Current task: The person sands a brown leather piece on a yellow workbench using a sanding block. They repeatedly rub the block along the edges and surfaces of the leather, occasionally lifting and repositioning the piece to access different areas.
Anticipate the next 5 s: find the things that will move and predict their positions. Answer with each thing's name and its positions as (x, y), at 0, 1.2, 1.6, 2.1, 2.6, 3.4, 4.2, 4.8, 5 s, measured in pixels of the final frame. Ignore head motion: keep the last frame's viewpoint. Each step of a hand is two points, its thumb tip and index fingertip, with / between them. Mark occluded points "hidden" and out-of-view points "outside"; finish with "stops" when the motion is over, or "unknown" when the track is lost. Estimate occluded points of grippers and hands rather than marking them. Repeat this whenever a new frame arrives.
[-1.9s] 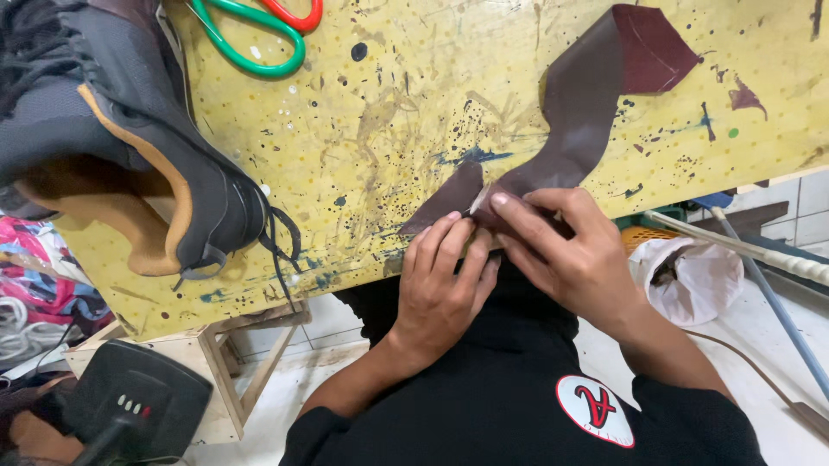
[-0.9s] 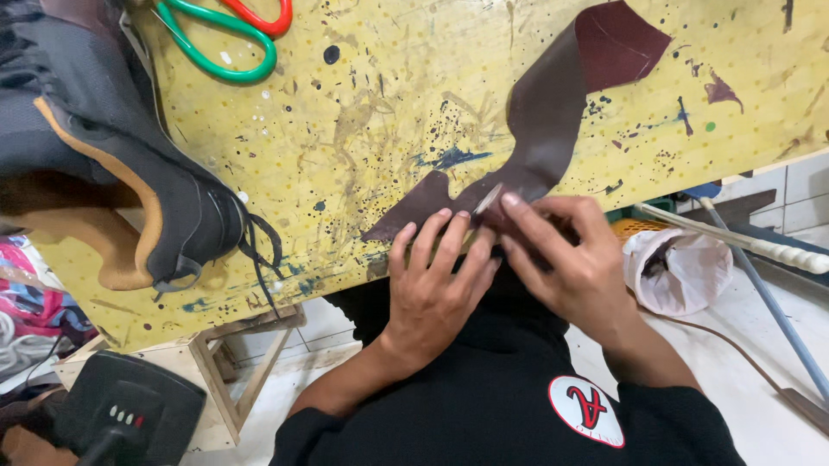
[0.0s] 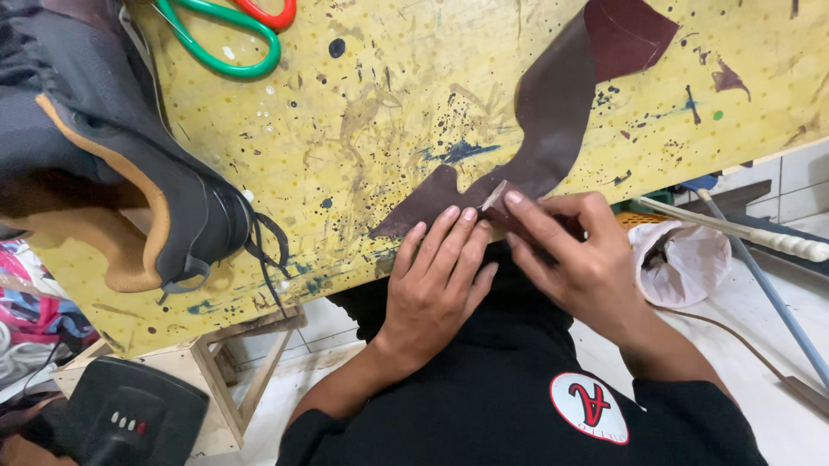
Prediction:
brown leather piece: (544, 155) (541, 159) (547, 145) (499, 183) (505, 178) (502, 171) (498, 187) (488, 156) (489, 159)
cylindrical sanding block: (510, 212) (519, 213) (545, 188) (571, 200) (556, 100) (484, 221) (535, 140) (480, 190) (477, 204)
left hand: (496, 262)/(488, 224) (484, 257)/(485, 226) (490, 248)/(501, 222) (464, 262)/(443, 249) (497, 250)/(497, 232) (462, 257)/(464, 243) (483, 252)/(481, 226) (465, 252)/(472, 237) (465, 251)/(472, 236)
right hand: (510, 230)/(510, 199) (517, 225)/(529, 193) (545, 205)/(557, 166) (563, 213)/(585, 167) (527, 117)/(578, 15) (488, 237)/(480, 204) (537, 155)/(540, 111) (490, 204)/(476, 171) (490, 215)/(478, 182)

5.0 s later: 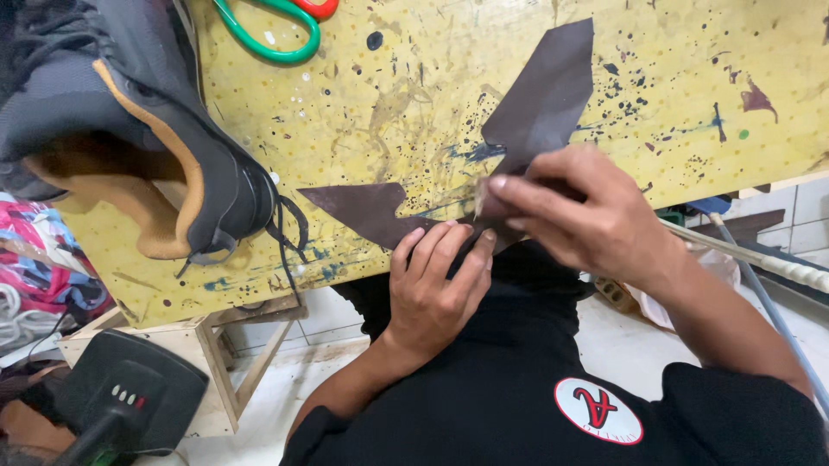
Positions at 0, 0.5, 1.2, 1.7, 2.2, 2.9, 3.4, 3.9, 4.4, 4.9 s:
brown leather piece: (516, 160) (506, 202) (507, 195) (510, 177) (502, 191) (496, 172) (500, 155) (507, 170) (500, 188) (507, 168)
cylindrical sanding block: (500, 203) (524, 159) (553, 169) (481, 237) (540, 173) (524, 184) (514, 188) (494, 226) (528, 162) (488, 226)
left hand: (483, 250)/(492, 235) (483, 247)/(490, 235) (471, 261)/(478, 240) (455, 264)/(456, 246) (468, 260)/(476, 243) (468, 257)/(476, 245) (463, 256)/(475, 244) (464, 261)/(476, 248) (464, 260)/(476, 250) (472, 258)/(477, 252)
right hand: (511, 216)/(504, 182) (531, 171)/(526, 140) (544, 181)/(558, 140) (486, 253)/(481, 223) (541, 189)/(549, 152) (530, 202)/(531, 169) (525, 204)/(522, 175) (499, 247)/(495, 212) (530, 179)/(544, 138) (499, 244)/(485, 219)

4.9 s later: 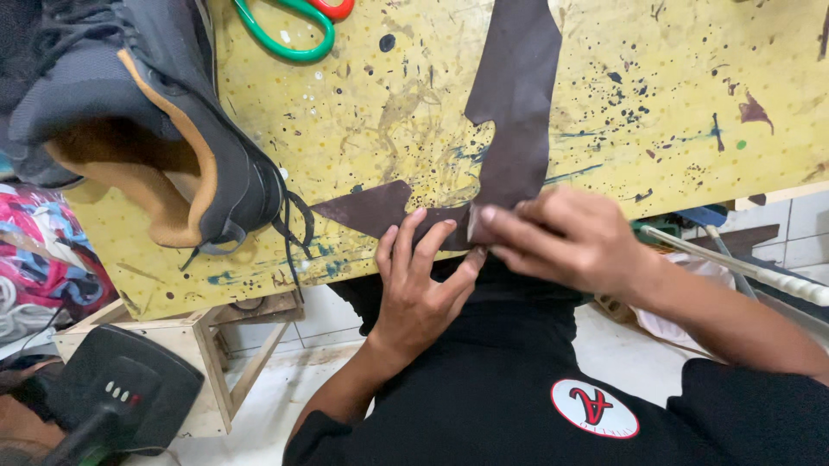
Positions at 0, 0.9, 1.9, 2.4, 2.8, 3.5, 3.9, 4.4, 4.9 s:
brown leather piece: (513, 171) (517, 175) (522, 189) (529, 183) (513, 184) (520, 194) (516, 195) (535, 184) (540, 181)
cylindrical sanding block: (492, 227) (554, 105) (558, 150) (572, 144) (532, 209) (565, 181) (560, 199) (603, 161) (630, 141)
left hand: (475, 258)/(481, 252) (513, 236)/(520, 224) (531, 253)/(531, 225) (522, 245)/(530, 229) (515, 255)/(524, 232) (515, 248)/(521, 238) (536, 255)/(539, 224) (532, 252)/(543, 222) (531, 246)/(542, 223)
right hand: (503, 244)/(490, 219) (555, 123)/(569, 77) (565, 169)/(573, 131) (573, 159)/(591, 121) (550, 207)/(546, 178) (563, 201)/(583, 160) (558, 219)/(576, 181) (599, 180)/(630, 142) (611, 154)/(658, 114)

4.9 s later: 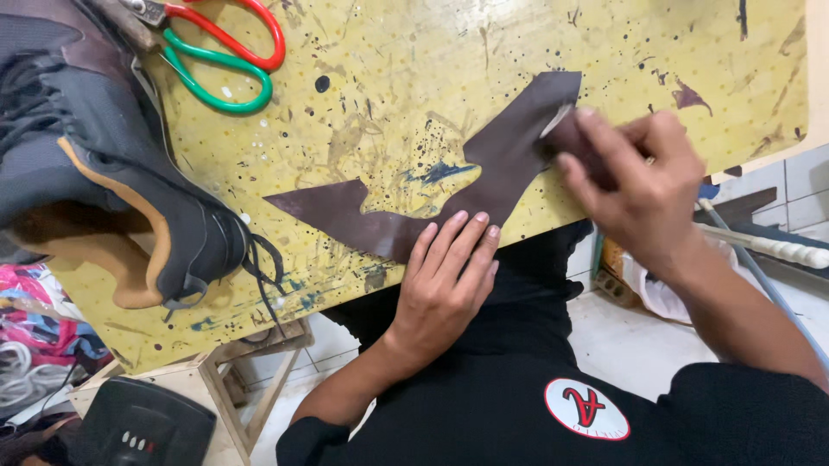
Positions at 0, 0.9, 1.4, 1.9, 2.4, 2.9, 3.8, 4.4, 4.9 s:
brown leather piece: (490, 192) (481, 197) (488, 190) (471, 191) (495, 173) (492, 175) (497, 163) (499, 171) (485, 199)
cylindrical sanding block: (573, 140) (516, 175) (555, 101) (509, 172) (546, 109) (530, 114) (550, 107) (539, 126) (528, 115)
left hand: (491, 255)/(496, 231) (493, 245)/(494, 229) (489, 236)/(494, 233) (495, 240)/(494, 225) (522, 218)/(500, 197) (511, 215)/(499, 198) (511, 216)/(499, 195) (510, 216)/(501, 197) (451, 258)/(455, 226)
right hand: (558, 154)/(592, 111) (528, 190)/(525, 161) (549, 109)/(568, 65) (508, 193)/(514, 151) (546, 126)/(563, 79) (524, 132)/(547, 79) (550, 125)/(564, 82) (538, 146)/(556, 92) (527, 136)/(538, 95)

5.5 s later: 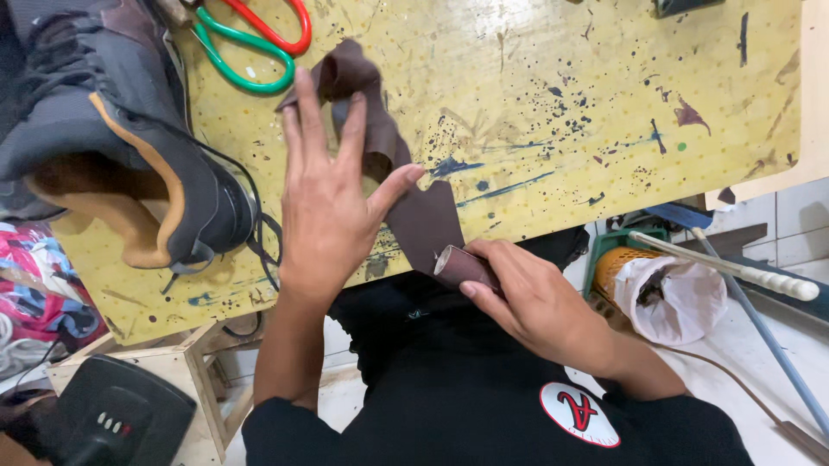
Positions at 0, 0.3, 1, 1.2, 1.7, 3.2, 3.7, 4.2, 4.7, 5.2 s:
brown leather piece: (395, 162) (385, 147) (384, 170) (383, 171) (380, 162) (380, 165) (377, 161) (431, 146) (430, 154) (427, 131)
cylindrical sanding block: (464, 269) (506, 226) (435, 228) (466, 159) (429, 213) (451, 213) (434, 206) (462, 184) (479, 235) (473, 231)
left hand: (420, 166)/(358, 91) (405, 186)/(398, 163) (443, 271)/(442, 257) (441, 267)/(434, 248) (433, 262)/(432, 250) (428, 248)/(422, 244) (429, 253)/(417, 244) (428, 250)/(401, 215) (456, 253)/(428, 177) (447, 231)/(438, 146)
right hand: (466, 288)/(465, 253) (506, 243)/(509, 204) (442, 248)/(432, 214) (468, 178)/(468, 138) (435, 228)/(428, 197) (457, 227)/(454, 199) (437, 217)/(431, 188) (467, 200)/(457, 161) (486, 248)/(470, 212) (471, 251)/(475, 206)

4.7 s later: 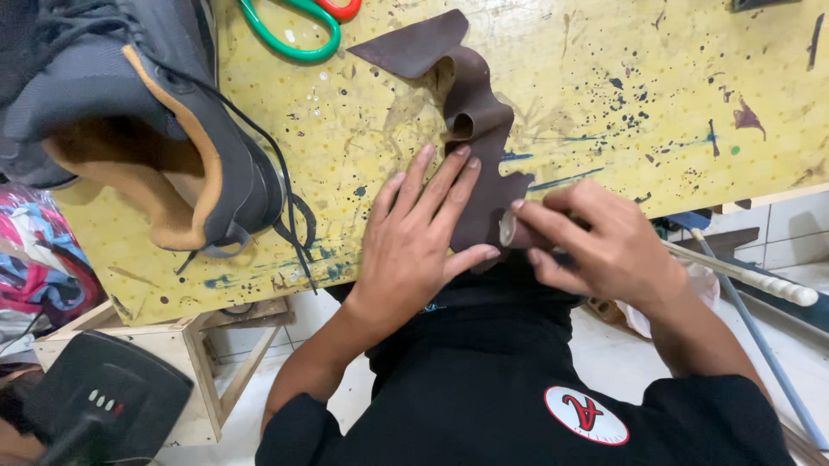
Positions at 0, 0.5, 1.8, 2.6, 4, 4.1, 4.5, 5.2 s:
brown leather piece: (482, 142) (480, 118) (474, 121) (477, 115) (478, 117) (478, 119) (467, 125) (468, 124)
cylindrical sanding block: (526, 232) (521, 227) (513, 163) (520, 144) (497, 199) (525, 156) (545, 143) (532, 163)
left hand: (498, 249)/(478, 167) (488, 225)/(491, 135) (488, 242)/(480, 125) (491, 244)/(480, 122) (487, 243)/(477, 127) (491, 241)/(476, 126) (491, 241)/(489, 187) (492, 246)/(461, 205)
right hand: (532, 245)/(520, 207) (517, 248)/(527, 201) (500, 181)/(522, 145) (505, 152)/(526, 119) (488, 221)/(498, 176) (514, 175)/(531, 134) (527, 161)/(556, 114) (517, 179)/(536, 142)

